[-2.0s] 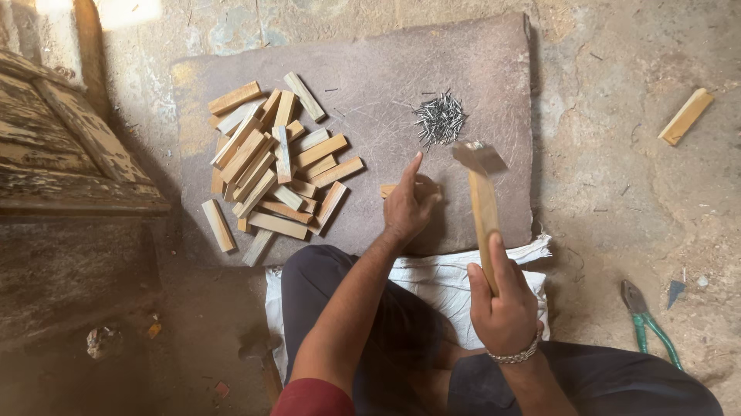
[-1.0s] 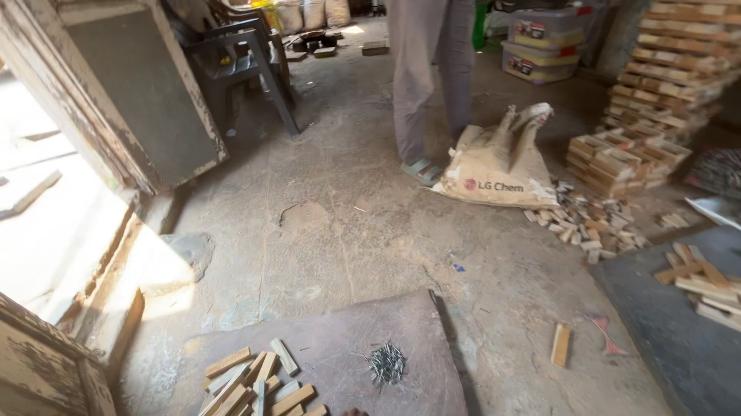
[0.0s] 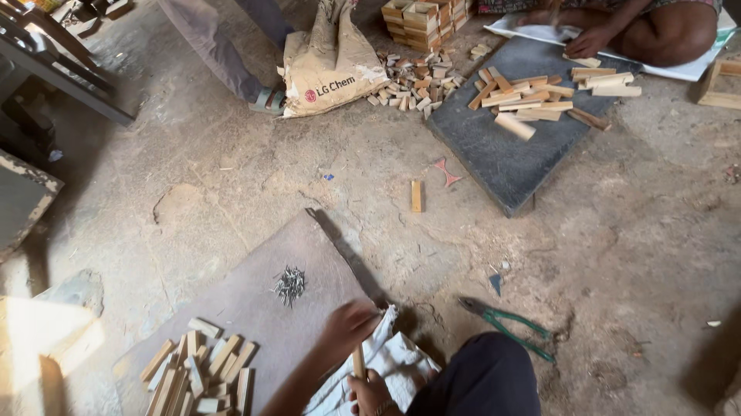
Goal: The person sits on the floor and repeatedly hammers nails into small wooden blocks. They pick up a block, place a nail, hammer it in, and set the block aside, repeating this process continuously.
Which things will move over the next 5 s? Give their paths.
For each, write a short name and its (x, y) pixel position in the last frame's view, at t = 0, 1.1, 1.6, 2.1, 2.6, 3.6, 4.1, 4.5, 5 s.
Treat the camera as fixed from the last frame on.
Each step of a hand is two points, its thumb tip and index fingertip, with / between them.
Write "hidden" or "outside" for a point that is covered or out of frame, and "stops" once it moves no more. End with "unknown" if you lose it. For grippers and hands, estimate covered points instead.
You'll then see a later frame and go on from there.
wooden-handled hammer: (359, 364) (239, 388) (239, 388) (239, 388) (239, 388) (334, 242) (326, 246) stops
light tan wooden block: (515, 126) (515, 126) (421, 80) (354, 95) (365, 140) hidden hidden hidden (385, 147)
pale wooden block: hidden hidden hidden hidden hidden (256, 262) (285, 249) (298, 248) (298, 249)
left hand: (374, 321)/(380, 308) outside unknown
right hand: (345, 370)/(350, 370) (405, 287)/(406, 282) (427, 107)/(441, 85) (376, 121)/(382, 99) (417, 144)/(421, 139) (381, 297)/(394, 291) (368, 293)/(374, 293) (369, 285)/(371, 290) (369, 286)/(371, 290)

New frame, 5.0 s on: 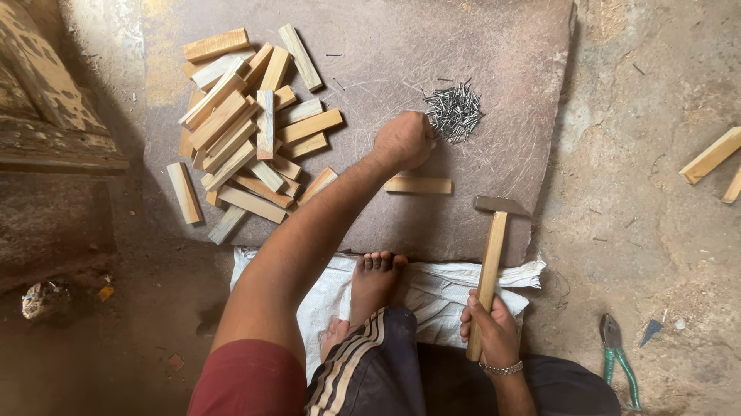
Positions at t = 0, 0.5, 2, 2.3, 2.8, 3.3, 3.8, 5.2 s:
wooden-handled hammer: (490, 270) (475, 244) (477, 256) (456, 239) (452, 236) (496, 270) (495, 269) (487, 267)
pale wooden block: (418, 185) (418, 185) (409, 184) (409, 185) (407, 184) (403, 192) (416, 185) (419, 181)
left hand: (430, 140)/(429, 145) (427, 153)/(421, 148) (440, 185)/(445, 169) (439, 187)/(438, 152) (432, 193)/(436, 146) (403, 170)/(394, 161) (414, 194)/(416, 179) (437, 190)/(441, 186)
right hand: (473, 297)/(467, 293) (457, 286)/(467, 279) (466, 297)/(494, 267) (454, 281)/(478, 251) (453, 278)/(477, 249) (482, 305)/(511, 279) (475, 298)/(505, 272) (467, 301)/(495, 274)

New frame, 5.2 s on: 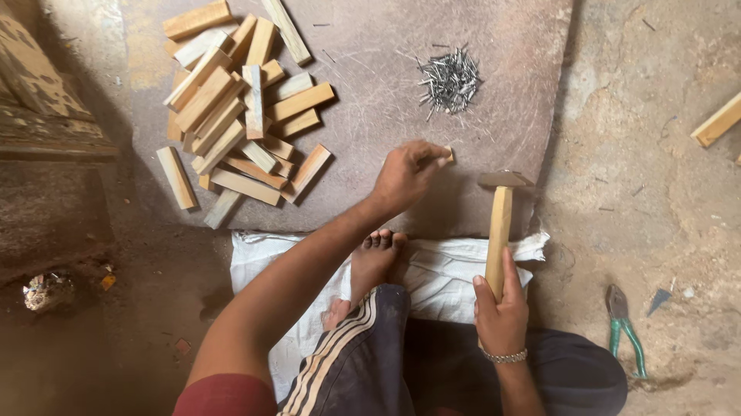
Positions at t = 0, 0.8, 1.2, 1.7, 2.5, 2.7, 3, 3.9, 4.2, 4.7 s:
wooden-handled hammer: (497, 246) (496, 252) (495, 246) (476, 204) (494, 220) (488, 209) (461, 268) (479, 249) (478, 243) (485, 243)
pale wooden block: (421, 155) (409, 165) (409, 164) (413, 162) (418, 163) (413, 158) (374, 182) (559, 136) (638, 116) (638, 116)
orange-sided wooden block: (306, 173) (306, 173) (306, 173) (306, 173) (306, 173) (306, 173) (306, 173) (295, 166) (283, 169) (401, 161)
left hand: (440, 164)/(445, 158) (438, 148)/(445, 137) (444, 151)/(451, 140) (447, 154)/(439, 117) (445, 163)/(436, 116) (440, 162)/(435, 116) (369, 192)/(368, 181) (294, 171)/(286, 165) (296, 173)/(289, 173) (398, 161)/(407, 155)
right hand: (475, 278)/(505, 249) (478, 281)/(506, 250) (476, 277)/(505, 246) (466, 248)/(489, 214) (477, 254)/(499, 230) (472, 256)/(496, 227) (453, 297)/(472, 261) (469, 267)/(487, 233) (470, 264)/(486, 230) (478, 264)/(494, 231)

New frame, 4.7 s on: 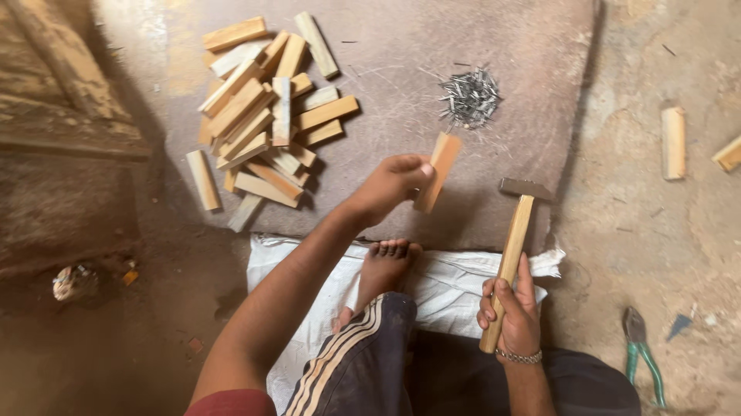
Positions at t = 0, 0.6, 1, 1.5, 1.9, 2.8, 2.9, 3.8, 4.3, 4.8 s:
wooden-handled hammer: (511, 260) (518, 259) (517, 258) (501, 260) (509, 279) (501, 270) (503, 262) (496, 221) (514, 262) (513, 262)
left hand: (430, 174)/(439, 169) (452, 130)/(444, 134) (455, 132)/(448, 133) (445, 180)/(450, 172) (464, 171)/(469, 160) (463, 174)/(468, 165) (462, 175)/(467, 155) (456, 177)/(462, 127) (419, 157)/(403, 153) (444, 174)/(433, 157)
right hand: (503, 280)/(521, 249) (506, 281)/(527, 253) (497, 280)/(528, 254) (481, 286)/(510, 257) (509, 304)/(517, 268) (491, 287)/(511, 254) (491, 286)/(519, 253) (482, 259)/(506, 233) (497, 288)/(524, 264) (493, 286)/(523, 263)

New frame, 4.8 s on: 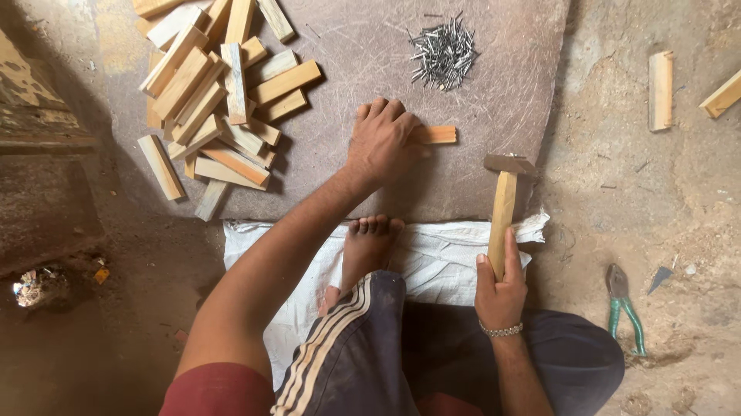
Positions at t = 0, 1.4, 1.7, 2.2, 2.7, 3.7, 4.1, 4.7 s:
wooden-handled hammer: (500, 231) (498, 243) (499, 241) (497, 237) (489, 193) (499, 252) (496, 241) (480, 230)
orange-sided wooden block: (423, 135) (413, 142) (413, 139) (411, 136) (407, 135) (419, 127) (670, 112) (656, 132)
orange-and-cream wooden block: (236, 163) (236, 163) (236, 163) (236, 163) (236, 163) (236, 163) (236, 163) (215, 168)
left hand: (422, 144)/(410, 127) (447, 135)/(453, 130) (443, 129)/(448, 121) (445, 130)/(450, 124) (441, 137)/(440, 94) (417, 139)/(419, 127) (538, 151)/(530, 100) (231, 175)/(237, 167)
right hand: (481, 258)/(510, 231) (480, 268)/(509, 235) (481, 268)/(511, 235) (479, 264)/(509, 232) (466, 236)/(494, 205) (483, 273)/(510, 240) (481, 264)/(503, 232) (473, 249)/(488, 212)

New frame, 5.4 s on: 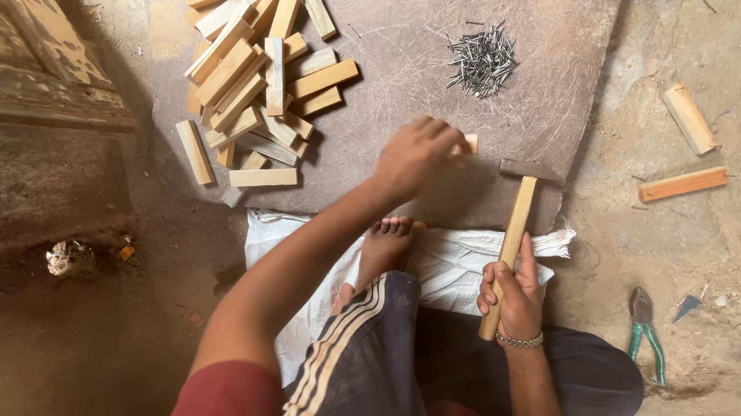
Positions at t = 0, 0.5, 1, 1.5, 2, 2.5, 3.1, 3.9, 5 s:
wooden-handled hammer: (511, 245) (510, 246) (512, 243) (505, 241) (510, 241) (511, 248) (510, 245) (528, 193) (524, 242)
orange-and-cream wooden block: (443, 142) (444, 140) (444, 140) (444, 140) (444, 140) (443, 135) (439, 135) (432, 134) (426, 150)
left hand: (458, 155)/(458, 143) (447, 86)/(443, 87) (443, 88)/(437, 91) (448, 99)/(441, 96) (453, 153)/(460, 148) (473, 132)/(476, 127) (472, 132)/(476, 128) (472, 142)/(466, 89) (424, 157)/(427, 126)
right hand: (502, 264)/(525, 231) (503, 263)/(523, 230) (500, 262)/(526, 230) (485, 267)/(516, 238) (487, 268)/(520, 238) (489, 271)/(521, 242) (488, 272)/(521, 243) (500, 243)/(530, 215) (500, 268)/(534, 244)

